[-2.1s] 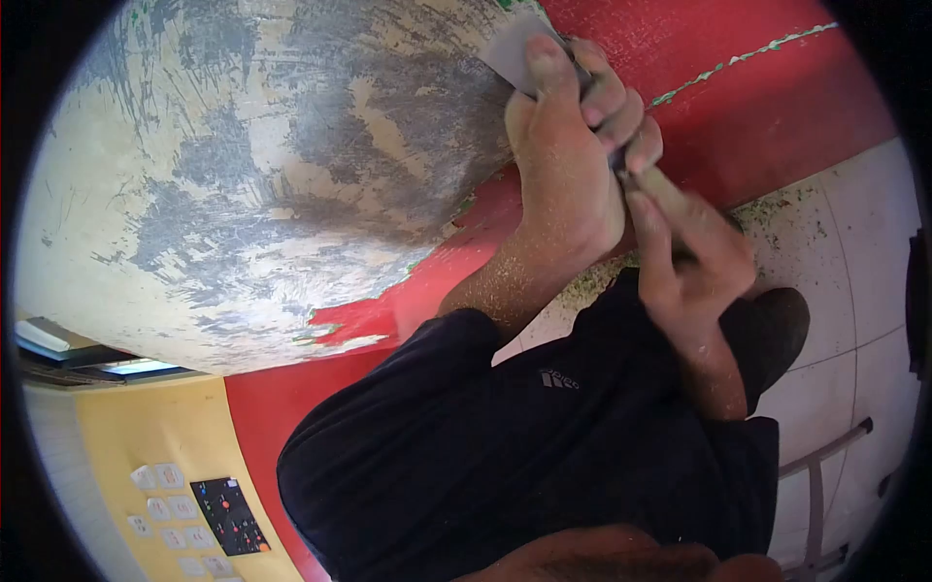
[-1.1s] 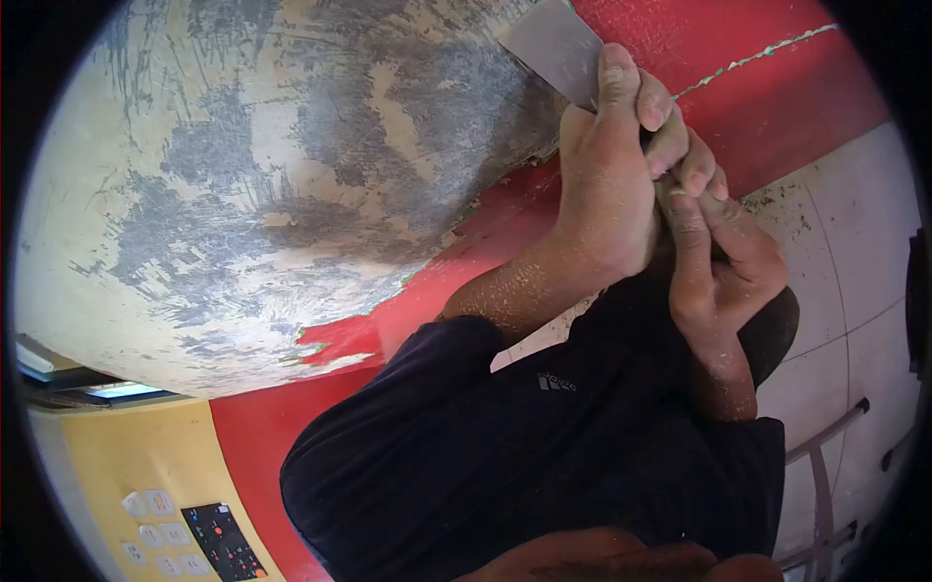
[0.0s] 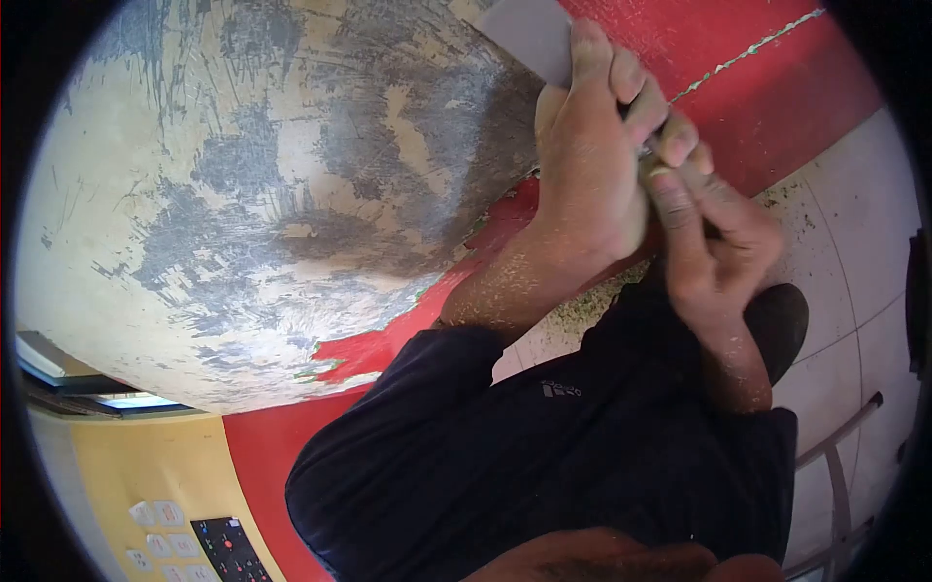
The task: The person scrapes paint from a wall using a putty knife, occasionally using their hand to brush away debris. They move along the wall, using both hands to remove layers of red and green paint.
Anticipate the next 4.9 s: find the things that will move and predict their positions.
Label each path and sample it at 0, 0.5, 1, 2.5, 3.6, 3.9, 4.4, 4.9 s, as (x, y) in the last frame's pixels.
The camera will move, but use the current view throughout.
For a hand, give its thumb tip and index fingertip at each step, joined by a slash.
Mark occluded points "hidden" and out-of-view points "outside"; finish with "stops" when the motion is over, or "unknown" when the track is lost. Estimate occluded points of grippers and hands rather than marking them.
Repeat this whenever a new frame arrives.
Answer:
putty knife with pale handle: (612, 105) (610, 101) (608, 148) (592, 125) (585, 121) (574, 107) (546, 41) (472, 73)
left hand: (566, 31)/(617, 101) (559, 12)/(613, 87) (579, 59)/(616, 128) (550, 39)/(601, 96) (537, 10)/(591, 72) (537, 19)/(587, 77) outside outside/(443, 17)
right hand: (661, 183)/(653, 157) (653, 177)/(644, 150) (655, 211)/(646, 181) (654, 187)/(637, 151) (653, 191)/(634, 155) (649, 187)/(621, 158) (654, 135)/(607, 81) (573, 126)/(532, 96)

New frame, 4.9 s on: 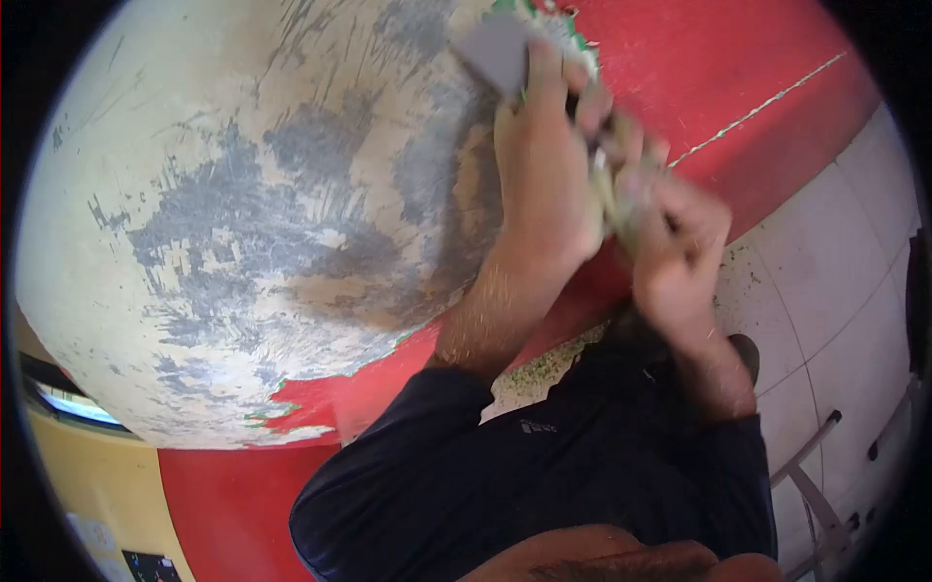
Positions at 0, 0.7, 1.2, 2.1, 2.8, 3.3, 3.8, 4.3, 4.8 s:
putty knife with pale handle: (574, 131) (555, 108) (795, 290) (771, 348) (777, 334) (630, 267) (604, 261) (598, 267) (699, 266)
left hand: (538, 46)/(573, 86) (490, 43)/(576, 81) (534, 6)/(526, 8) (580, 20)/(529, 18) (619, 160)/(600, 111) (616, 231)/(656, 232) (591, 209)/(617, 235) (589, 223)/(611, 253) (595, 259)/(574, 223)
right hand: (629, 181)/(602, 157) (625, 172)/(594, 129) (798, 323)/(795, 289) (775, 374)/(772, 348) (780, 360)/(780, 337) (642, 291)/(640, 262) (614, 288)/(614, 272) (609, 306)/(610, 286) (693, 293)/(698, 267)

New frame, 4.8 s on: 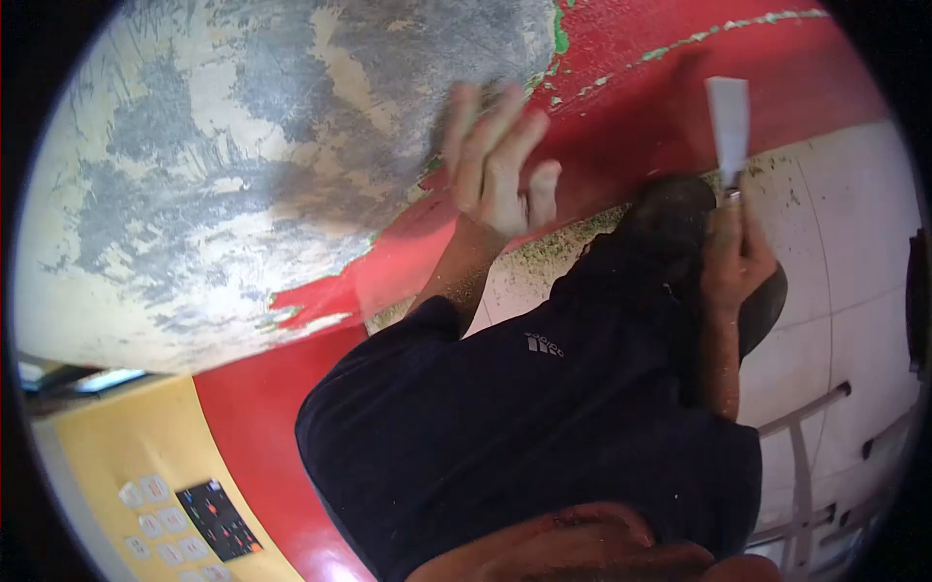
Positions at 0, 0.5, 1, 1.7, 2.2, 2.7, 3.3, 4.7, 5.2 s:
putty knife with pale handle: (731, 178) (555, 158) (590, 133) (580, 138) (580, 96) (602, 93) (605, 85) (591, 117) (598, 130)
left hand: (567, 154)/(537, 102) (535, 114)/(593, 111) (590, 70)/(625, 98) (587, 72)/(610, 125) (572, 20)/(613, 81) (598, 23)/(631, 83) (607, 8)/(634, 65) (595, 49)/(618, 106) (602, 53)/(624, 105)
right hand: (719, 211)/(729, 178) (574, 213)/(579, 168) (597, 208)/(597, 183) (600, 195)/(593, 172) (605, 172)/(595, 144) (609, 176)/(606, 154) (608, 181)/(604, 156) (599, 193)/(596, 173) (610, 194)/(609, 173)

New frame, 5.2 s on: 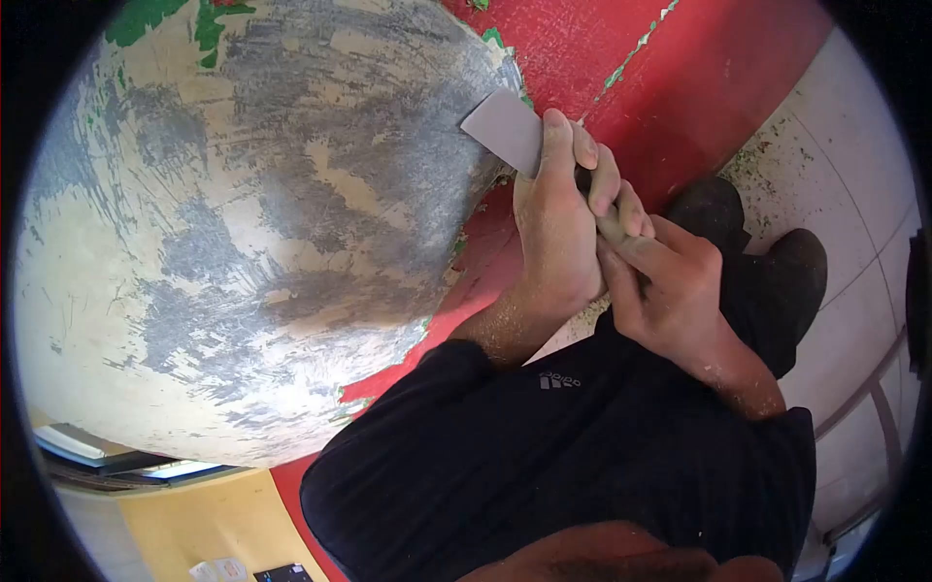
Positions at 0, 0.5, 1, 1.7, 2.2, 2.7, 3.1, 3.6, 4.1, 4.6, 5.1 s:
putty knife with pale handle: (574, 178) (559, 134) (530, 70) (484, 79) (399, 17) (358, 123) (275, 69) (349, 170) (270, 237) (242, 177) (251, 209)
left hand: (548, 106)/(587, 146) (520, 62)/(566, 107) (462, 7)/(533, 45) (395, 9)/(493, 10) outside (284, 56)/(352, 49) (204, 52)/(267, 10) (298, 84)/(356, 101) (255, 121)/(298, 157) (225, 75)/(275, 109) (274, 89)/(314, 132)
right hand: (609, 232)/(599, 213) (596, 210)/(583, 188) (589, 186)/(570, 159) (554, 165)/(512, 125) (496, 106)/(471, 84) (468, 188)/(417, 157) (389, 160)/(335, 118) (413, 270)/(365, 209) (291, 329)/(289, 277) (274, 306)/(279, 214) (268, 348)/(272, 288)

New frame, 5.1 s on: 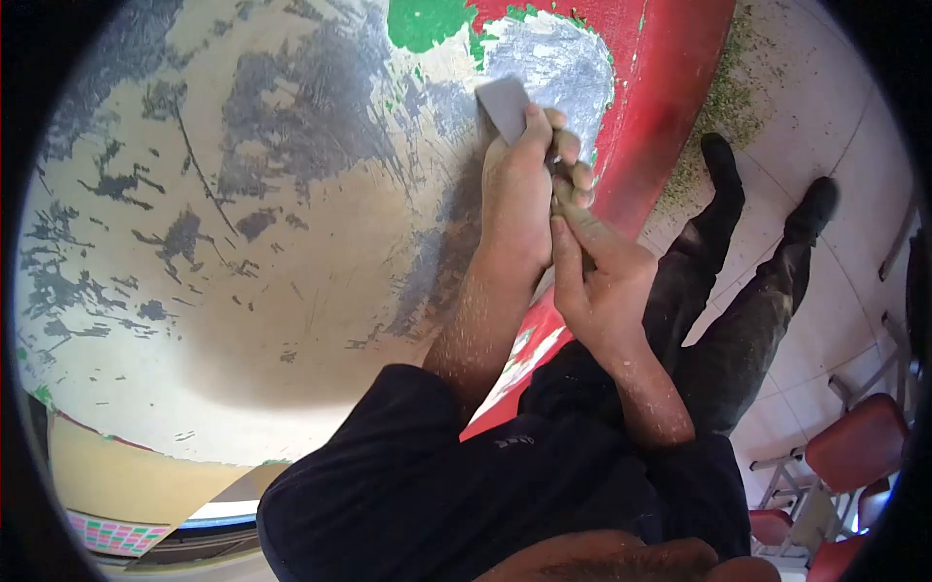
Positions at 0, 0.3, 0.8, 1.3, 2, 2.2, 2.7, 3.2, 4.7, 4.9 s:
putty knife with pale handle: (542, 157) (550, 146) (543, 147) (539, 111) (530, 140) (537, 101) (543, 69) (555, 130) (547, 96) (540, 67)
left hand: (529, 98)/(561, 116) (538, 93)/(561, 111) (537, 98)/(564, 117) (525, 55)/(553, 78) (529, 80)/(562, 112) (527, 41)/(566, 84) (530, 17)/(567, 53) (554, 78)/(580, 113) (544, 43)/(576, 77) (530, 28)/(563, 53)
right hand: (573, 222)/(567, 191) (568, 211)/(569, 180) (573, 220)/(565, 187) (562, 190)/(552, 163) (556, 208)/(550, 169) (551, 173)/(549, 123) (558, 135)/(553, 87) (568, 190)/(562, 147) (563, 148)/(551, 106) (557, 130)/(552, 100)

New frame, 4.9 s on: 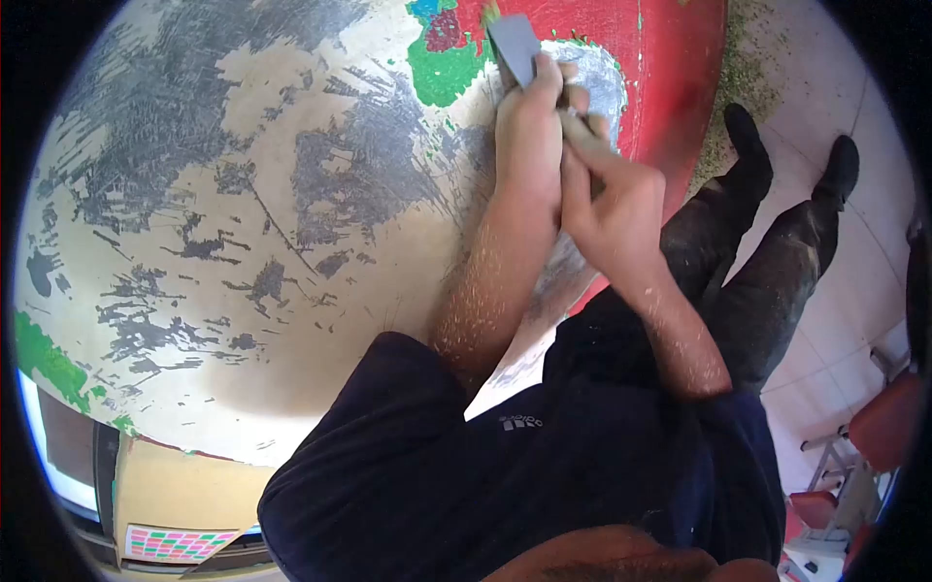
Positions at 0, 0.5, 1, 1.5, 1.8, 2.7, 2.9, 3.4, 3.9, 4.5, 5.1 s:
putty knife with pale handle: (550, 99) (568, 137) (573, 140) (582, 75) (587, 91) (874, 203) (882, 218) (870, 191) (878, 236) (887, 204) (536, 161)
left hand: (535, 64)/(568, 81) (557, 94)/(585, 114) (574, 99)/(597, 119) (574, 39)/(605, 66) (583, 56)/(611, 82) (627, 56)/(627, 49) (622, 57)/(619, 52) (581, 139)/(582, 79) (560, 94)/(570, 43) (691, 195)/(686, 178) (520, 114)/(556, 121)
right hand: (573, 156)/(566, 127) (585, 186)/(579, 154) (590, 190)/(582, 156) (597, 125)/(593, 94) (600, 142)/(599, 115) (880, 215)/(871, 190) (888, 228)/(880, 207) (875, 204)/(865, 182) (884, 227)/(872, 240) (891, 237)/(881, 190) (568, 221)/(556, 185)

